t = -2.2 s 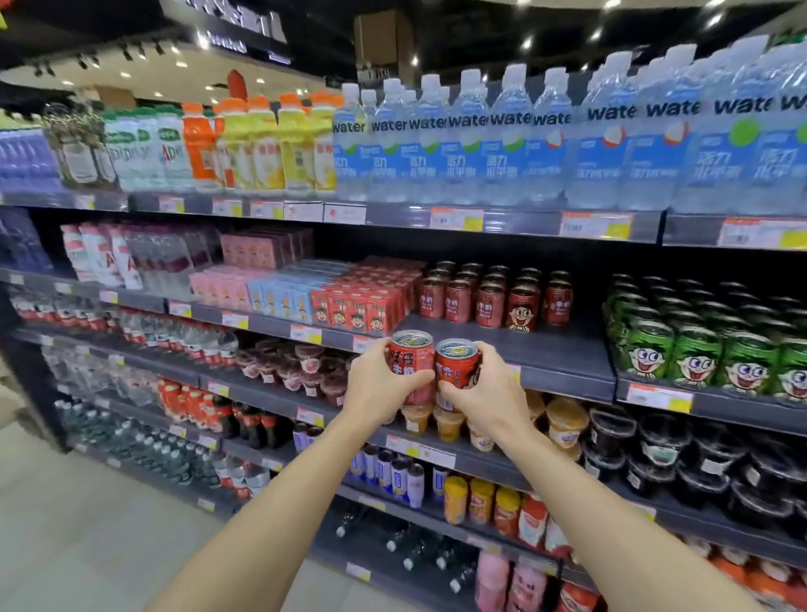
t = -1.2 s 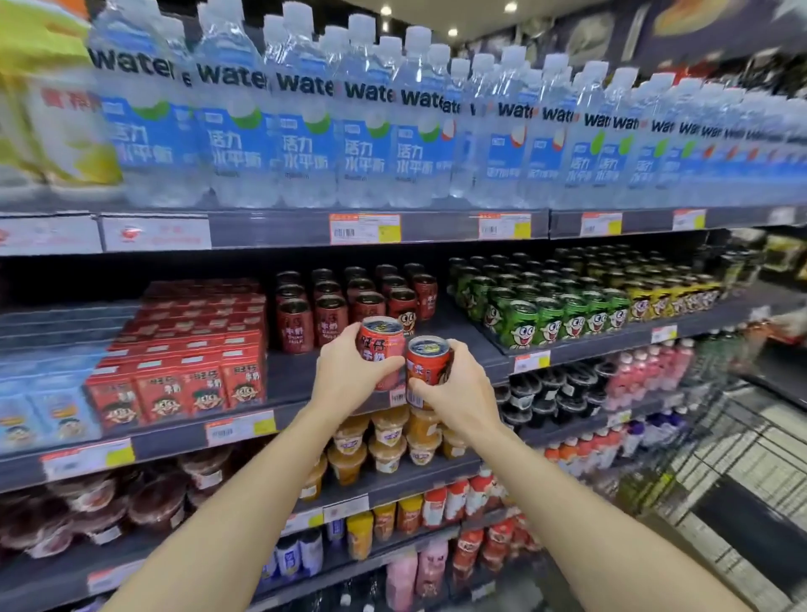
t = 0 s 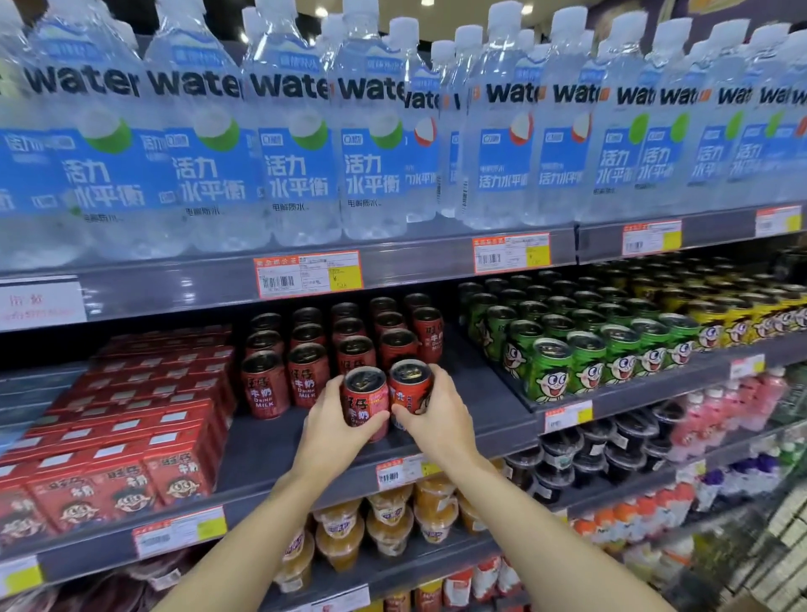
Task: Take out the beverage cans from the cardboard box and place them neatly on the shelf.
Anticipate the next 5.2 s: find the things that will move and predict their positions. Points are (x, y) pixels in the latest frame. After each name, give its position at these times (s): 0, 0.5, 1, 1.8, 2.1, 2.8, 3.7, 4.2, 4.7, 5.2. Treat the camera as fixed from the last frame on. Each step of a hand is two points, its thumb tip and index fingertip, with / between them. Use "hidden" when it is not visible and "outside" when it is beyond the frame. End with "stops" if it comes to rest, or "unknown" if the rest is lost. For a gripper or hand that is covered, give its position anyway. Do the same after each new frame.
red milk can: (366, 401) (366, 399) (365, 400) (364, 402) (365, 401) (365, 400) (302, 421) (257, 411) (263, 405) (264, 413)
red milk can: (410, 391) (410, 392) (412, 390) (437, 354) stops
left hand: (387, 413)/(354, 376) (387, 409)/(358, 377) (382, 408)/(335, 379) (378, 412)/(333, 384) (381, 413)/(334, 386) (383, 413)/(337, 390) (324, 433)/(283, 426) (282, 422)/(233, 411) (285, 416)/(234, 402) (287, 456)/(257, 459)
right hand: (394, 404)/(423, 364) (394, 407)/(430, 365) (396, 408)/(427, 370) (421, 369)/(452, 337) (420, 362)/(448, 331) (396, 412)/(420, 411) (392, 432)/(413, 439) stops

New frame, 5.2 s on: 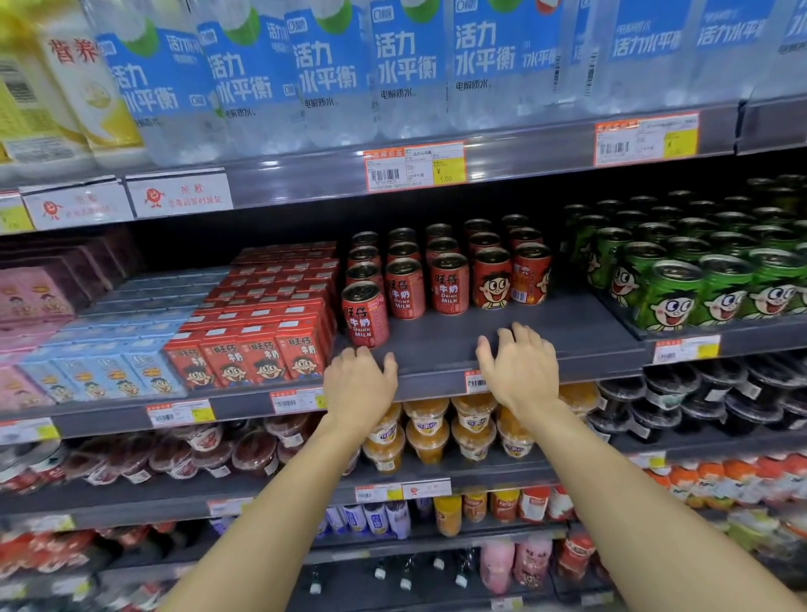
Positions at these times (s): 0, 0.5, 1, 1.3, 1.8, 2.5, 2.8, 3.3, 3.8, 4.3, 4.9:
left hand: (386, 352)/(360, 354) (386, 366)/(369, 385) (400, 463)/(399, 424) outside/(444, 600) outside unknown
right hand: (485, 344)/(503, 356) (487, 339)/(502, 342) (467, 459)/(486, 431) outside/(542, 603) outside unknown

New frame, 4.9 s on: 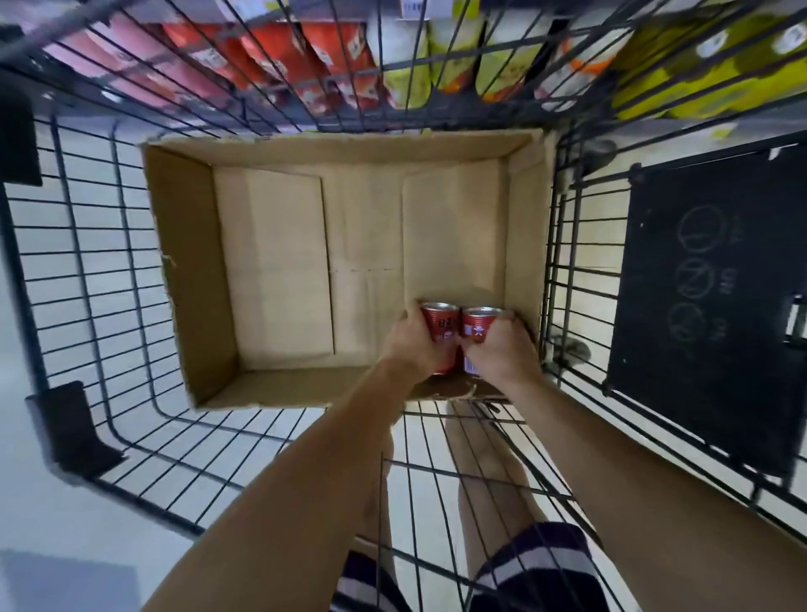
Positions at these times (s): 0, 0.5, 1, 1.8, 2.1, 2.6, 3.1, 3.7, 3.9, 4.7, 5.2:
red milk can: (439, 334) (380, 329) outside hidden hidden hidden hidden hidden hidden hidden hidden
red milk can: (480, 337) (452, 329) outside hidden hidden hidden hidden hidden hidden hidden hidden
left hand: (458, 337)/(420, 308) (398, 338)/(359, 304) outside unknown
right hand: (461, 339)/(494, 325) (422, 340)/(455, 311) outside unknown

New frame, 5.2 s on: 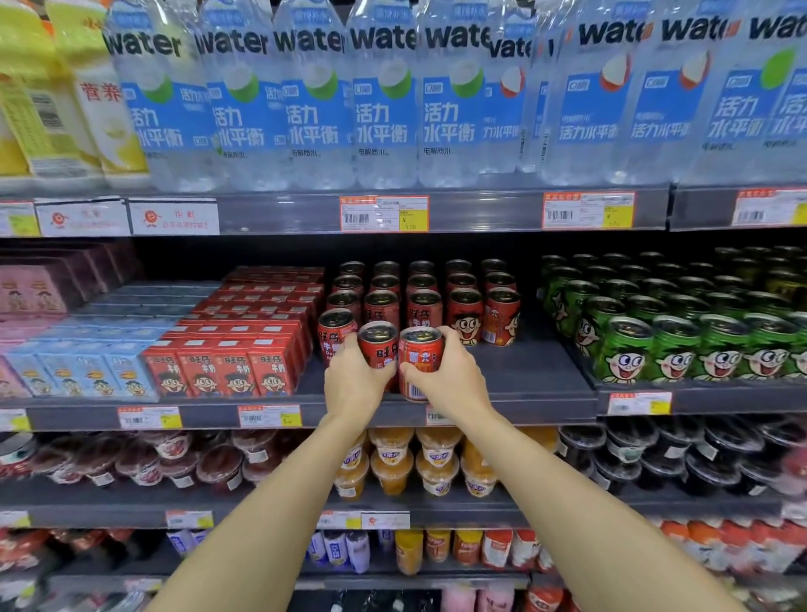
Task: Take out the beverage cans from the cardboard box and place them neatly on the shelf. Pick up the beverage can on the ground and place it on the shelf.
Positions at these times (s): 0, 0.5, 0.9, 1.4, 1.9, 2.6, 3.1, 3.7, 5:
red milk can: (378, 351) (382, 335) stops
red milk can: (421, 361) (422, 362) (423, 360) (422, 360) (422, 362) (425, 343) (424, 335) stops
left hand: (398, 359)/(366, 340) (387, 347)/(359, 324) (387, 344)/(361, 327) (392, 370)/(370, 372) (384, 385)/(370, 384) (375, 386)/(366, 384) (373, 384)/(366, 381) (378, 386)/(367, 386) outside
right hand: (401, 362)/(437, 326) (405, 361)/(440, 323) (404, 360)/(437, 325) (404, 358)/(438, 326) (400, 359)/(435, 325) (408, 348)/(444, 322) (409, 339)/(440, 314) (409, 366)/(442, 344) outside

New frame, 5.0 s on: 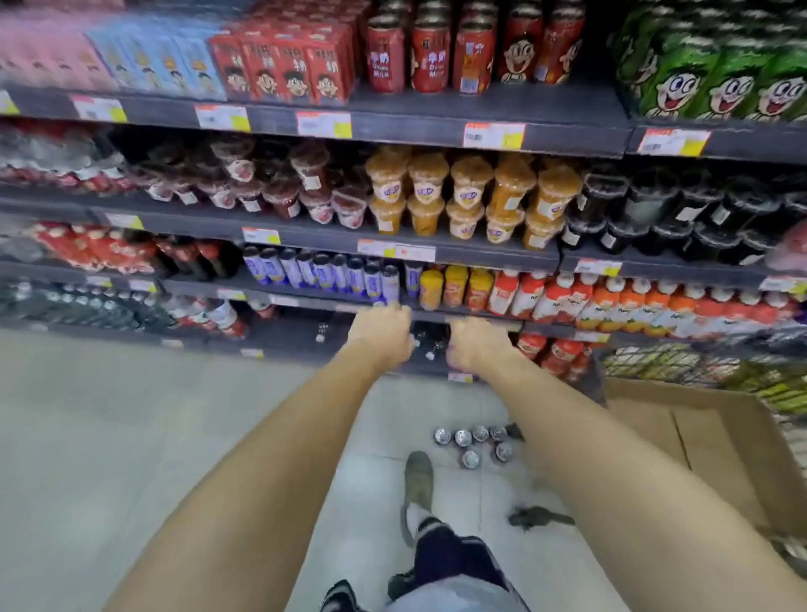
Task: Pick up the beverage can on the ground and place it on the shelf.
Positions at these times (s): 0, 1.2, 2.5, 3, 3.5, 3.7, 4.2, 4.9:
red can with silver top: (469, 459) (469, 459) (471, 459) (469, 458) (473, 386) (477, 351) (531, 260) (580, 97)
red can with silver top: (502, 452) (502, 452) (501, 453) (496, 450) (501, 390) (514, 356) (587, 266) (619, 131)
left hand: (408, 332)/(397, 316) (492, 465)/(481, 448) (473, 472)/(466, 452) (472, 468)/(463, 456) (483, 397)/(466, 381) (490, 362)/(472, 345) (536, 282)/(527, 247) (587, 97)/(563, 67)
right hand: (452, 349)/(458, 333) (511, 480)/(524, 471) (494, 463)/(507, 443) (489, 457)/(504, 450) (490, 398)/(507, 384) (504, 363)/(519, 347) (563, 275)/(593, 250) (607, 119)/(639, 90)

